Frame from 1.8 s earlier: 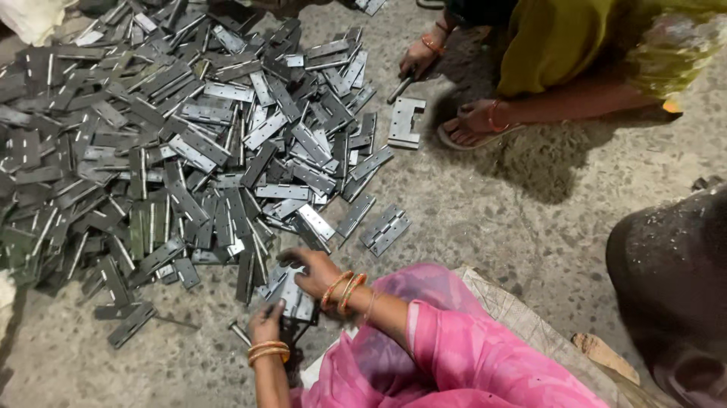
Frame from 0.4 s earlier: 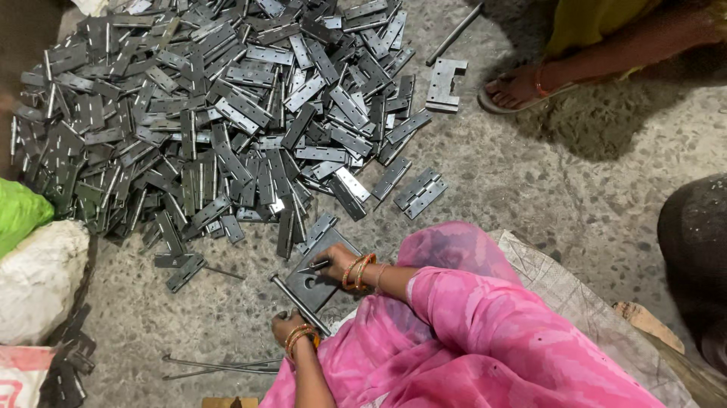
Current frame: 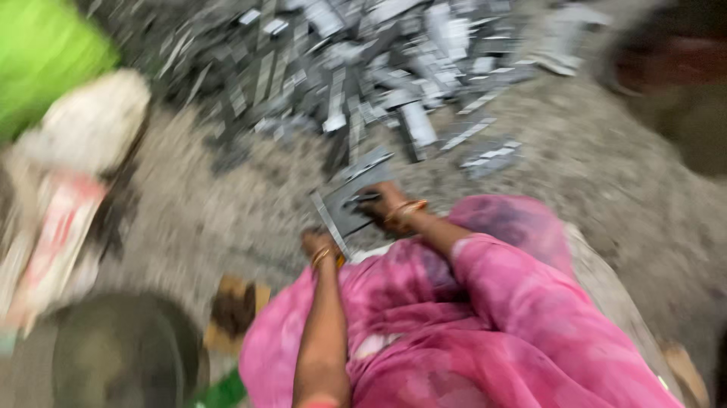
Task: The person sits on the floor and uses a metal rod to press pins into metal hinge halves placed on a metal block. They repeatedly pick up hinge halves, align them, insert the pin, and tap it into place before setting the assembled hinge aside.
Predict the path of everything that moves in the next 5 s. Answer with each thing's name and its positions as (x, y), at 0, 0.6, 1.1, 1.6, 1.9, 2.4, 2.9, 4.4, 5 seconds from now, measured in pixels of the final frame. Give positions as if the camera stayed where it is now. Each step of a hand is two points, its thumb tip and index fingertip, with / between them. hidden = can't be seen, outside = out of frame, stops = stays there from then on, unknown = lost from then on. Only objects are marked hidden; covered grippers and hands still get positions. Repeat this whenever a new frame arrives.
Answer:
long steel rod with bolt head: (329, 223) (324, 214) (316, 215) (94, 370) (363, 197) (97, 342) (333, 209) (316, 212) (319, 218)
steel butt hinge: (363, 198) (372, 189) (372, 188) (372, 187) (372, 190) (370, 189) (369, 190) outside outside
left hand: (325, 222)/(316, 221) (331, 228)/(319, 218) (329, 216)/(326, 212) (184, 324)/(185, 287) (360, 222)/(354, 206) (214, 291)/(206, 267) (333, 226)/(333, 220) (346, 217)/(346, 216) (348, 221)/(343, 219)
right hand: (359, 206)/(355, 194) (368, 197)/(360, 187) (365, 193)/(359, 183) (367, 193)/(361, 181) (366, 197)/(357, 185) (366, 194)/(361, 183) (362, 195)/(359, 181) outside outside

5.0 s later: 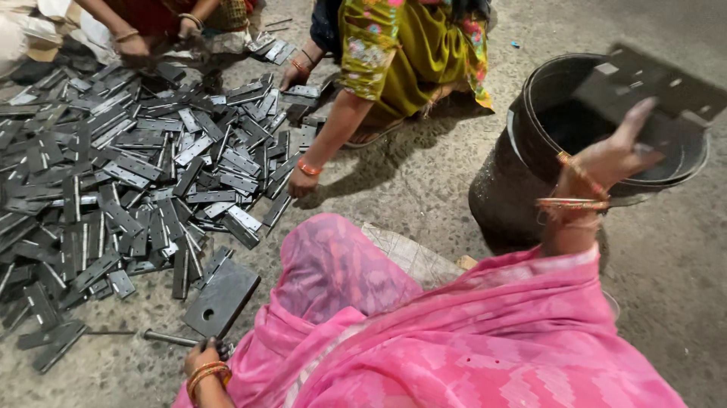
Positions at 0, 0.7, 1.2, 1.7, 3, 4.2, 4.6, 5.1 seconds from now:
left hand: (213, 326)/(210, 330) (211, 326)/(207, 329) (165, 330)/(158, 321) (121, 288)/(110, 280) (247, 312)/(245, 311) (255, 293)/(252, 287) (260, 274)/(256, 270) (271, 283)/(266, 275)
right hand: (624, 119)/(653, 100) (550, 198)/(593, 156) (577, 266)/(657, 220) (412, 182)/(428, 144) (377, 234)/(379, 229) (395, 225)/(402, 221) (383, 208)/(390, 207) (362, 167)/(362, 164)

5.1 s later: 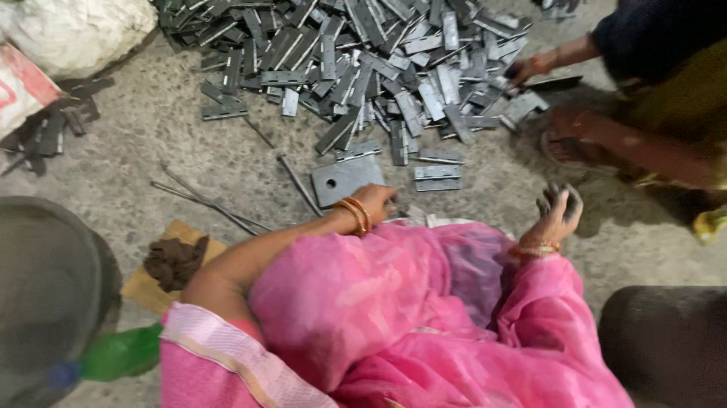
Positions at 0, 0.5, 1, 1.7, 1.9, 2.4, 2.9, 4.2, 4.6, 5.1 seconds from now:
long steel rod with bolt head: (300, 186) (300, 186) (300, 186) (300, 186) (300, 186) (300, 186) (300, 186) (300, 186) (295, 186) (294, 148)
steel butt hinge: (335, 133) (335, 133) (335, 133) (319, 155) (297, 106) (324, 167) (370, 199) (390, 189) (366, 181) (368, 185)
left hand: (392, 211)/(392, 202) (365, 281)/(366, 275) (317, 158)/(313, 139) (311, 162)/(308, 162) (293, 125)/(292, 125) (320, 180)/(308, 170) (360, 223)/(353, 211) (316, 199)/(312, 203) (313, 197)/(303, 205) (299, 172)/(299, 176)
right hand: (562, 193)/(562, 189) (428, 178)/(423, 175) (410, 186)/(397, 192) (393, 198)/(384, 202) (385, 197)/(376, 201) (381, 204)/(370, 210) (370, 204)/(365, 209) (380, 189)/(394, 180) (371, 194)/(377, 175) (385, 205)/(391, 199)

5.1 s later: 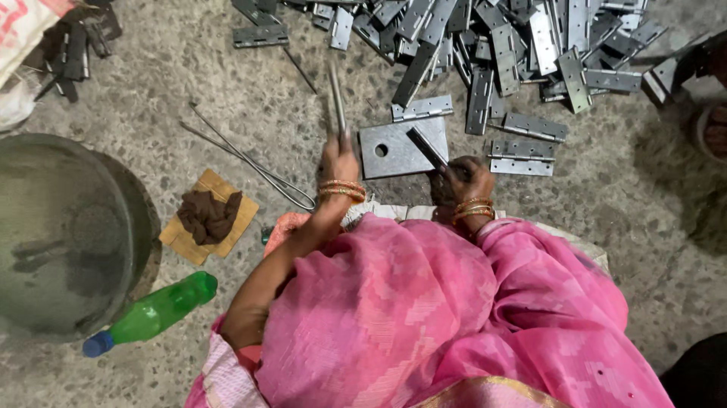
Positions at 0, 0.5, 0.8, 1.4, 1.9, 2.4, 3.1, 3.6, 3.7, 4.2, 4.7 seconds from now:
long steel rod with bolt head: (338, 108) (419, 152) (409, 150) (409, 166) (414, 156) (407, 168) (390, 150) (381, 127) (438, 145) (182, 145) (382, 143)
steel butt hinge: (428, 148) (425, 151) (424, 151) (422, 160) (418, 162) (447, 155) (453, 146) (427, 150) stops
left hand: (345, 127)/(344, 128) (397, 176)/(391, 171) (390, 172)/(381, 173) (398, 186)/(394, 177) (395, 178)/(388, 174) (384, 187)/(380, 181) (373, 170)/(370, 174) (388, 155)/(391, 140) (403, 164)/(401, 160) (296, 157)/(313, 122) (365, 167)/(358, 164)
right hand: (444, 168)/(454, 163) (442, 170)/(449, 163) (440, 171)/(446, 164) (475, 155)/(472, 149) (434, 169)/(451, 153) (449, 172)/(468, 169) (454, 149)/(459, 150) (430, 157)/(434, 149) (431, 160)/(433, 148) (429, 156)/(429, 143) (432, 154)/(439, 148)

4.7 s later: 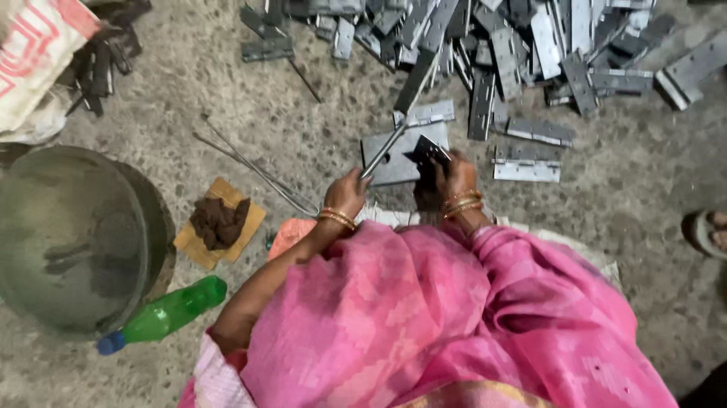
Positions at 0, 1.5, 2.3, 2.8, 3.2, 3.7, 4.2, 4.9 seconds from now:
long steel rod with bolt head: (384, 150) (310, 146) stops
steel butt hinge: (428, 154) (337, 153) stops
steel butt hinge: (425, 114) (425, 114) (425, 114) (400, 82) (384, 103) (437, 172) (434, 173) (467, 161)
left hand: (369, 174)/(362, 170) (383, 164)/(379, 152) (424, 103)/(423, 104) (410, 74)/(396, 64) (391, 113)/(375, 99) (426, 190)/(421, 175) (426, 189)/(423, 188) (339, 164)/(332, 157)
right hand: (436, 159)/(443, 154) (447, 165)/(443, 158) (453, 180)/(448, 171) (450, 178)/(445, 170) (438, 177)/(435, 172) (430, 176)/(429, 177) (435, 179)/(435, 172) (463, 163)/(472, 152)

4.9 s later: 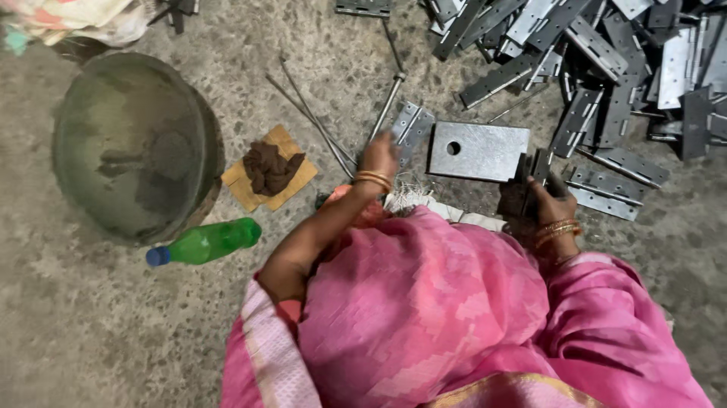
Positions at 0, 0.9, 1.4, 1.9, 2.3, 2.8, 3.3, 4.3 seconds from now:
long steel rod with bolt head: (385, 110) (387, 112) (386, 113) (377, 105) (533, 57) (514, 135) (521, 138) (471, 119)
steel butt hinge: (532, 176) (550, 154) (549, 152) (543, 153) (530, 154) (508, 161) (497, 163) (489, 155)
left hand: (400, 144)/(396, 135) (373, 153)/(373, 133) (373, 151)/(371, 129) (379, 124)/(372, 121) (497, 91)/(496, 70) (473, 137)/(494, 123) (473, 144)/(504, 125) (446, 136)/(437, 132)
right hand: (529, 177)/(541, 167) (531, 158)/(562, 148) (535, 162)/(558, 145) (534, 161)/(553, 151) (525, 162)/(539, 150) (510, 165)/(527, 152) (507, 168)/(521, 156) (496, 177)/(509, 159)

